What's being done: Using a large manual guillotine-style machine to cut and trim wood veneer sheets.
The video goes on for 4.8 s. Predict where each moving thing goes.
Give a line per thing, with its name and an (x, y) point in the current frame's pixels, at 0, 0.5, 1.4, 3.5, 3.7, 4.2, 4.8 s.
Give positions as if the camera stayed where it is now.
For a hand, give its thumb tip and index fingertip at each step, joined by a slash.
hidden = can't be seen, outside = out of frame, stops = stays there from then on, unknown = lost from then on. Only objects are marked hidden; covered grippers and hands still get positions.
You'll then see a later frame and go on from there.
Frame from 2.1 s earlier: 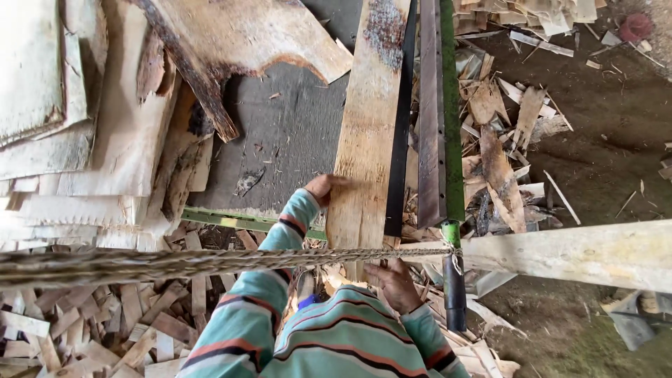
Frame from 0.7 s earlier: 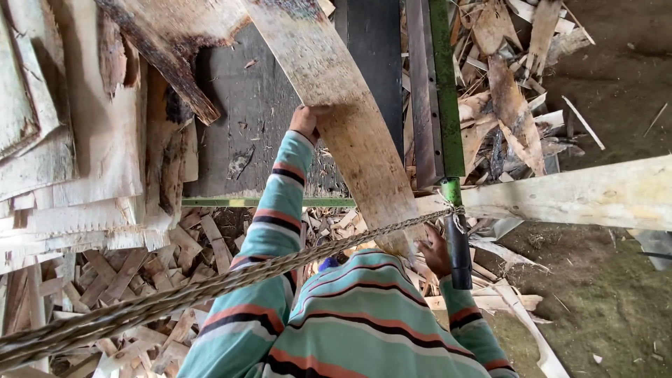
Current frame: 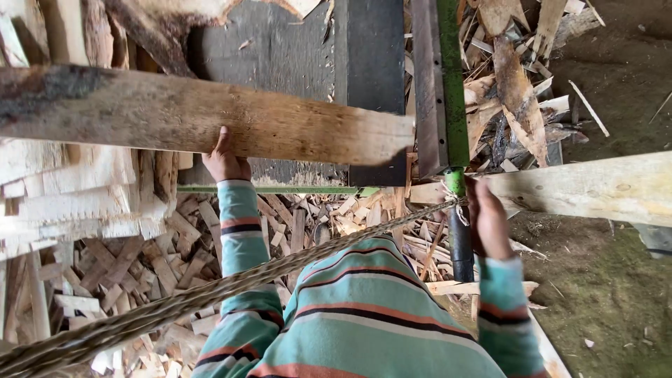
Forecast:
wide veneer plank with dark stain: (189, 113) (205, 118) (189, 132) (138, 183) (31, 170) hidden hidden
green guillotine blade arm with black handle: (442, 100) (435, 102) (421, 96) hidden hidden hidden (431, 65)
left hand: (225, 128)/(213, 123) (261, 128)/(252, 137) (247, 142)/(249, 141) (104, 195)/(104, 188) outside (180, 221)/(189, 215) (276, 187)/(282, 175)
right hand: (467, 190)/(455, 178) (442, 223)/(455, 212) (423, 224)/(429, 230) (372, 213)/(372, 188) (229, 184)/(236, 149) (259, 234)/(256, 222) (354, 240)/(353, 234)

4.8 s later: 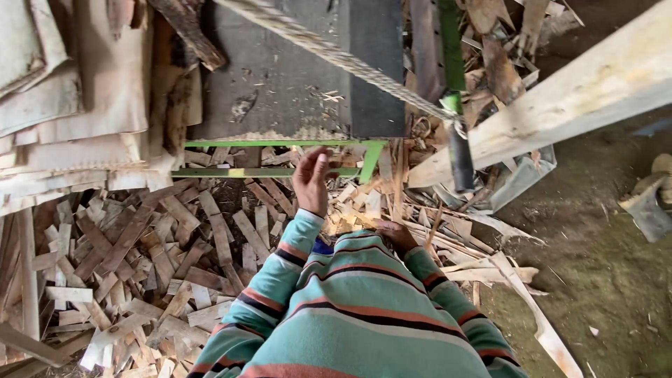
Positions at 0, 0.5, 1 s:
left hand: (320, 157)/(322, 147) (527, 207)/(525, 185) (518, 199)/(488, 201)
right hand: (378, 228)/(375, 224) (400, 232)/(399, 235) (417, 217)/(414, 216)

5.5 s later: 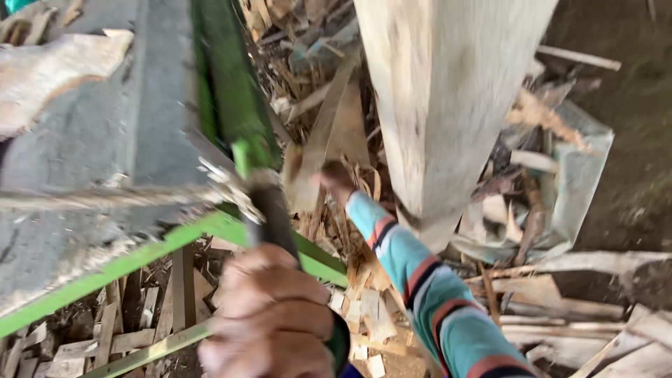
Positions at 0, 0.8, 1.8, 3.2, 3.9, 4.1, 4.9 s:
green guillotine blade arm with black handle: (233, 89) outside outside stops
pale veneer strip with pointed end: (328, 126) outside outside outside outside outside outside
narrow veneer strip with jagged ends: hidden hidden hidden (75, 39) outside stops
thin bent veneer scrap: hidden hidden outside (215, 81) (127, 111) (25, 114) hidden
left hand: (253, 260)/(239, 288) (230, 200)/(247, 206) outside (31, 215)/(51, 212) outside outside (40, 241)/(69, 255)
right hand: (314, 177)/(317, 180) (282, 48)/(285, 50) outside (84, 141)/(106, 144) (1, 77)/(64, 61) outside outside

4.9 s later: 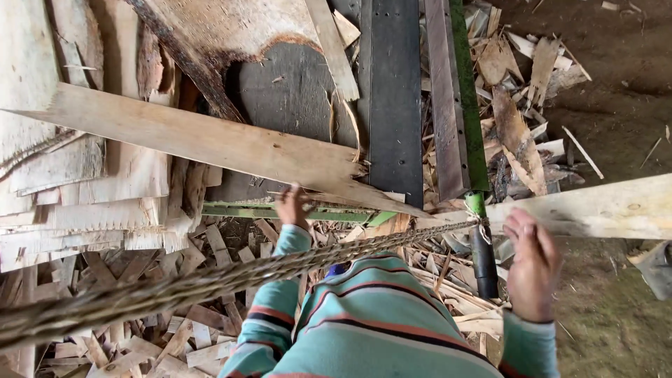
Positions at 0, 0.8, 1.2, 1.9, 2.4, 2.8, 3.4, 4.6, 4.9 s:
green guillotine blade arm with black handle: (456, 121) (456, 121) (456, 121) (460, 140) (449, 134) (437, 137) (452, 116) (441, 116) (441, 117)
pale veneer strip with pointed end: (215, 142) (208, 141) (263, 168) (258, 148) (265, 151) (269, 154) (339, 104) (397, 89) (398, 90)
left hand: (295, 183)/(294, 187) (282, 158)/(273, 156) (291, 184)/(289, 177) (346, 158)/(339, 161) (342, 158)/(336, 163) (341, 160)/(335, 164) (359, 175)/(359, 172) (393, 163)/(377, 151) (394, 159)/(378, 146)
right hand: (524, 228)/(514, 212) (373, 222)/(373, 201) (446, 251)/(447, 239) (457, 261)/(470, 246) (447, 259)/(462, 247) (426, 253)/(440, 247) (448, 251)/(457, 255) (444, 245)/(460, 232) (444, 246)/(460, 232)

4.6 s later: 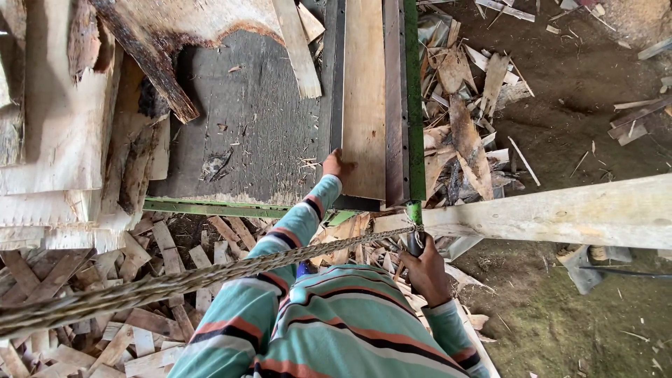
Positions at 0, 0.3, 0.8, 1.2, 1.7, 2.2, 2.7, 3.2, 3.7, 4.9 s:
green guillotine blade arm with black handle: (404, 121) (404, 123) (405, 130) (398, 127) (420, 125) (414, 124) (418, 130) (411, 139) (424, 130) (443, 72)
pale veneer strip with pointed end: (363, 89) (364, 90) (370, 98) (346, 99) (281, 141) (278, 140) (247, 152) (232, 130) (236, 133) (277, 162)
left hand: (356, 164)/(340, 150) (357, 160)/(341, 146) (360, 160)/(344, 145) (318, 162)/(320, 155) (259, 202)/(268, 204) (266, 183)/(279, 183) (249, 165)/(241, 163) (227, 149)/(208, 137) (219, 145)/(209, 135) (311, 228)/(305, 219)
right hand: (400, 251)/(416, 238) (400, 252)/(416, 238) (391, 254)/(404, 245) (389, 259)/(400, 253) (412, 262)/(422, 256) (411, 255)/(424, 251) (412, 267)/(425, 255) (404, 262)/(417, 251) (426, 266)/(439, 248) (432, 237)/(432, 235)

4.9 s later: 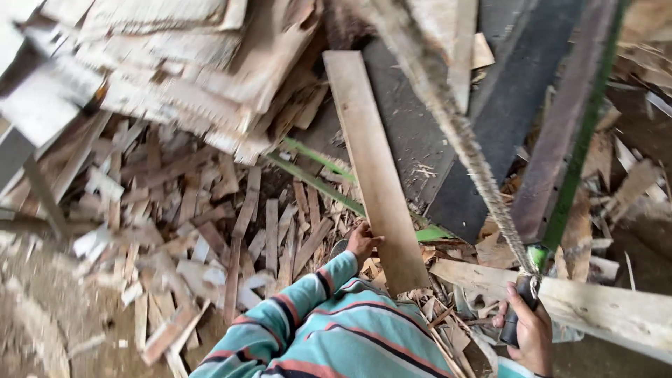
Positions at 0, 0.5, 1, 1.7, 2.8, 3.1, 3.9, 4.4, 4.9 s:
green guillotine blade arm with black handle: (572, 142) hidden hidden (558, 153) (554, 157) (552, 159) (572, 176) (513, 186) (535, 180)
pale veneer strip with pointed end: (376, 168) (312, 154) outside hidden hidden hidden hidden hidden hidden
narrow veneer strip with jagged ends: (463, 42) (463, 42) (463, 42) (463, 42) (487, 106) (480, 108) (404, 138) (391, 127) (407, 101)
left hand: (382, 237)/(378, 226) (338, 241)/(332, 224) (126, 122)/(140, 98) (426, 132)/(418, 131) (441, 159)/(423, 132) (416, 147)/(413, 141) (370, 125)/(370, 124) (345, 126)/(345, 125) (407, 135)/(400, 126)

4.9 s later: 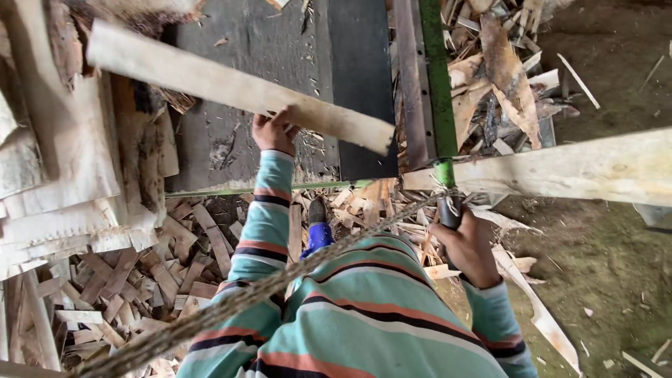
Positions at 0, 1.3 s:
green guillotine blade arm with black handle: (426, 92) (411, 42)
narrow veneer strip with jagged ends: (242, 89) (254, 151)
left hand: (285, 108)/(274, 101) (311, 156)/(296, 152)
right hand: (433, 224)/(444, 219) (420, 226)/(427, 234)

